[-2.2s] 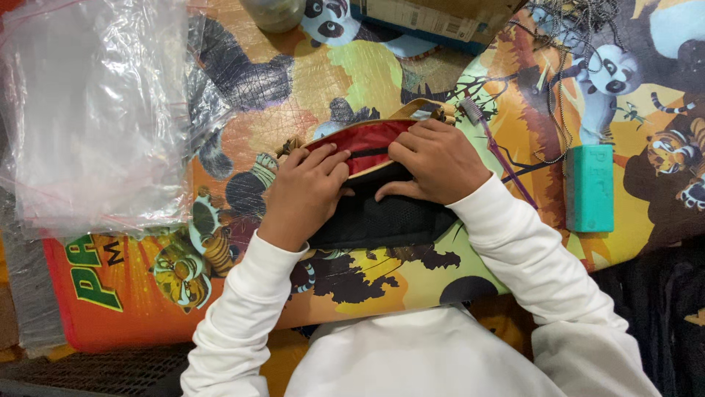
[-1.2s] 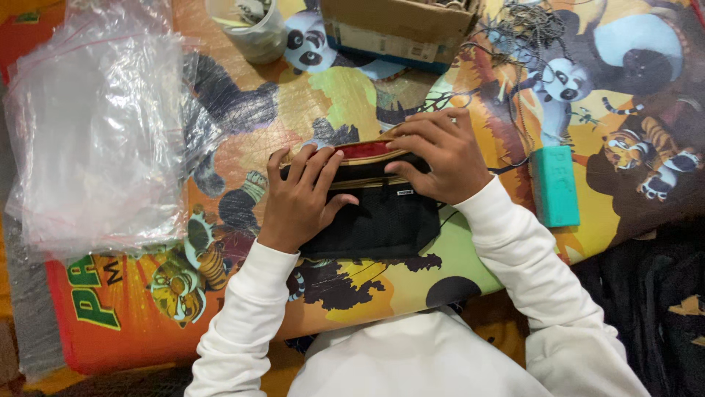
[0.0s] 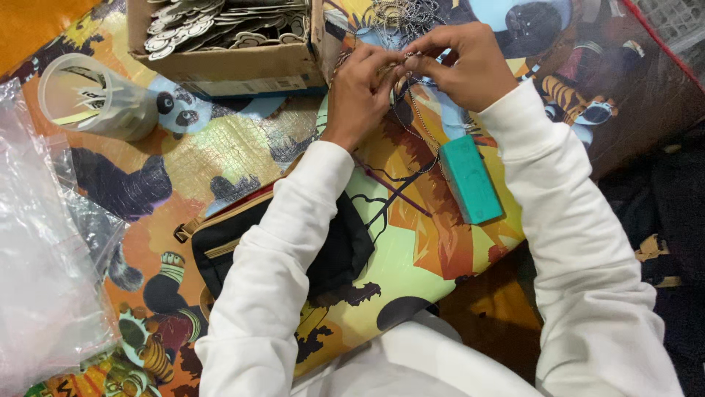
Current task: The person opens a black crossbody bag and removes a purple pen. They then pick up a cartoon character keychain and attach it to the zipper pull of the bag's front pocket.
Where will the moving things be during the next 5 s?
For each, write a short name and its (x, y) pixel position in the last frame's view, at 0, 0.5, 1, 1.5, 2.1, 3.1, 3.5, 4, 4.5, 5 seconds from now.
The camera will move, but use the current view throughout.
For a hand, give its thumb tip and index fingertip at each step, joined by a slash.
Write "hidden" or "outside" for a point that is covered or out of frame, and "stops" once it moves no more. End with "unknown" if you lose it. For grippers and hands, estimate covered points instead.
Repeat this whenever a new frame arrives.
short metal ball chain: hidden hidden hidden hidden (414, 76) (394, 77) (361, 75) (271, 108) (225, 202) (241, 227)
left hand: (402, 66)/(403, 56) (386, 62)/(381, 81) (377, 68)/(378, 72) (367, 93)/(363, 74) (406, 88)/(411, 69) (392, 81)/(396, 76) (362, 98)/(367, 89) (275, 149)/(278, 147) (233, 216)/(231, 216) (176, 54)/(150, 22)
right hand: (403, 62)/(403, 55) (425, 44)/(430, 52) (450, 43)/(462, 43) (395, 97)/(404, 78) (421, 72)/(424, 67) (390, 82)/(395, 62) (357, 48)/(357, 45) (246, 43)/(244, 44) (163, 176)/(167, 173) outside

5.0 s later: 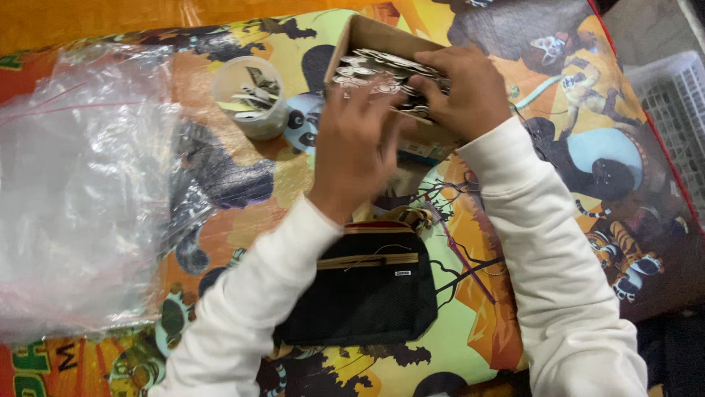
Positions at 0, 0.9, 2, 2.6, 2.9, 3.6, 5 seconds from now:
cartoon skull-and-crossbones tag: hidden (412, 157) (323, 301) (323, 293) stops
short metal ball chain: (361, 261) (361, 261) hidden (322, 239) (322, 239) (330, 237) (384, 198)
left hand: (404, 117)/(403, 91) (414, 165)/(396, 155) (338, 276)/(337, 265) (313, 236)/(318, 241) (320, 244)/(324, 252) (327, 250)/(331, 257) (331, 255)/(333, 257)
right hand: (415, 79)/(418, 57) (423, 105)/(424, 107) (335, 263)/(340, 266) (309, 256)/(306, 222) (321, 229)/(320, 226) (334, 222)/(332, 225) (408, 182)/(402, 187)

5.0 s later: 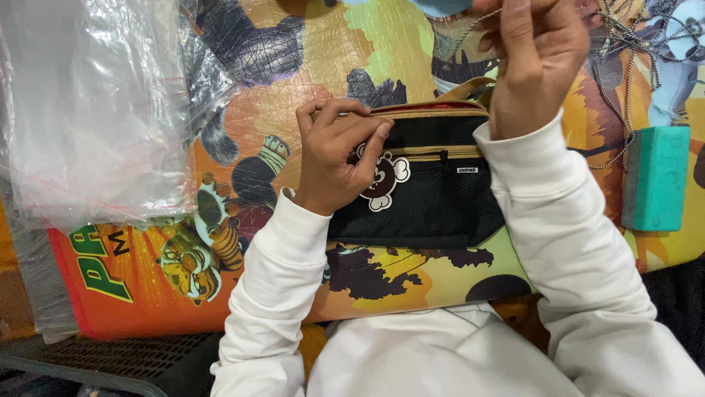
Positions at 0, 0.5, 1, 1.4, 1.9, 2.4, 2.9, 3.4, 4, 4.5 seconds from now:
cartoon skull-and-crossbones tag: (379, 178) (379, 178) (379, 178) (373, 177) (346, 122) (369, 110) (375, 105) (380, 107) stops
short metal ball chain: (468, 33) (381, 118) (373, 120) (417, 105) (389, 101) (375, 116) (380, 113) stops
left hand: (386, 127)/(388, 130) (379, 122)/(378, 108) (369, 119)/(370, 111) (391, 184)/(383, 141) (349, 110)/(336, 104) (353, 115)/(356, 91) (358, 121)/(364, 92) (364, 124)/(360, 88) (370, 132)/(367, 94) (369, 133)/(363, 95)
right hand: outside/(500, 11) (371, 130)/(385, 135) (366, 131)/(370, 135) (412, 69)/(405, 58) (393, 94)/(390, 84) (376, 116)/(382, 119) (381, 111)/(386, 118) stops

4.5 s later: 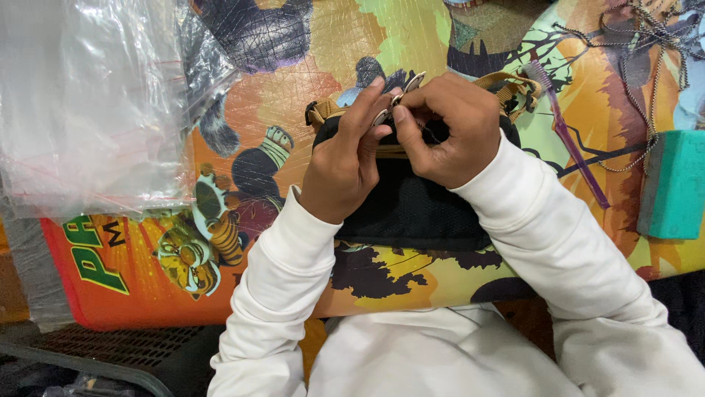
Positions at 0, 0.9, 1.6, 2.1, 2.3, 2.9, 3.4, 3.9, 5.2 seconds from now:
cartoon skull-and-crossbones tag: (397, 101) (402, 97) (374, 106) (369, 105) (368, 104) (375, 101) (378, 103) (374, 113) (386, 132)
short metal ball chain: (399, 107) (393, 100) (393, 105) (390, 110) (389, 110) (392, 112) (392, 112) (395, 109) (396, 146)
left hand: (380, 127)/(376, 87) (381, 126)/(375, 96) (390, 124)/(391, 111) (390, 124)/(387, 120) (387, 122)/(387, 119) (393, 125)/(389, 123) (397, 132)/(397, 127) (390, 128)/(389, 106) (381, 112)/(380, 110)
right hand: (398, 105)/(404, 115) (395, 99)/(394, 91) (395, 105)/(391, 103) (394, 108)/(393, 103) (393, 108)/(393, 104) (395, 109)/(395, 106) (400, 108)/(396, 106) (399, 104)/(393, 109) (391, 179)/(398, 145)

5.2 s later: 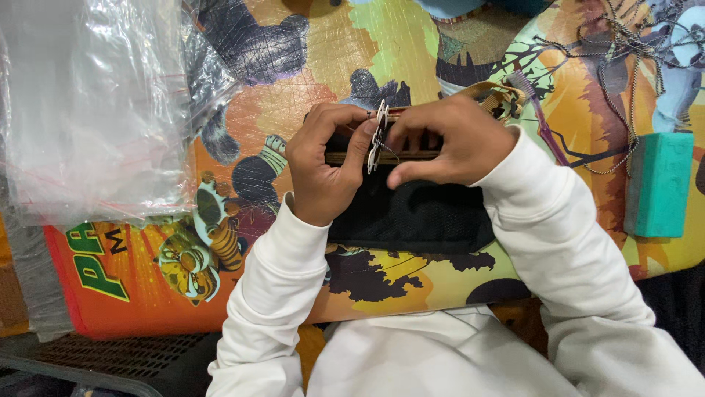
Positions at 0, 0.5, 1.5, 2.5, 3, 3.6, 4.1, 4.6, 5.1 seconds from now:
cartoon skull-and-crossbones tag: (378, 137) (375, 135) (419, 138) (426, 140) (425, 141) (470, 151) (500, 223) (488, 196) (489, 197)
short metal ball chain: (388, 150) (383, 131) (389, 131) (383, 130) (379, 133) (515, 97) (468, 171) (460, 141) (454, 144)
left hand: (373, 119)/(372, 117) (371, 119)/(366, 114) (387, 141)/(391, 129) (378, 139)/(381, 136) (374, 140)/(379, 133) (384, 143)/(394, 121) (450, 165)/(457, 155) (448, 137)/(454, 136) (448, 133)/(449, 133)
right hand: (384, 182)/(390, 150) (392, 130)/(385, 125) (386, 136)/(383, 119) (384, 139)/(377, 115) (384, 137)/(374, 122) (517, 92)/(512, 90) (476, 174)/(472, 166) (466, 145)/(464, 140) (459, 145)/(457, 140)

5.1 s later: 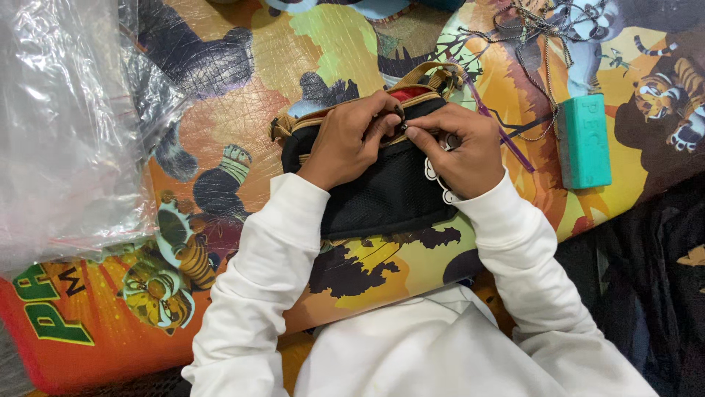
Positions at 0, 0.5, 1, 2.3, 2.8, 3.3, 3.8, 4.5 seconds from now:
left hand: (397, 117)/(398, 116) (402, 125)/(402, 126) (401, 122)/(400, 125) (398, 124)/(402, 123) (403, 117)/(413, 116) (401, 124)/(406, 118) (402, 122)/(407, 120) (405, 127)/(413, 123)
right hand: (410, 127)/(407, 122) (401, 132)/(398, 121) (405, 133)/(407, 123) (416, 123)/(416, 114) (410, 121)/(411, 121) (408, 121)/(413, 121) (409, 123)/(412, 126) (413, 122)/(421, 113)

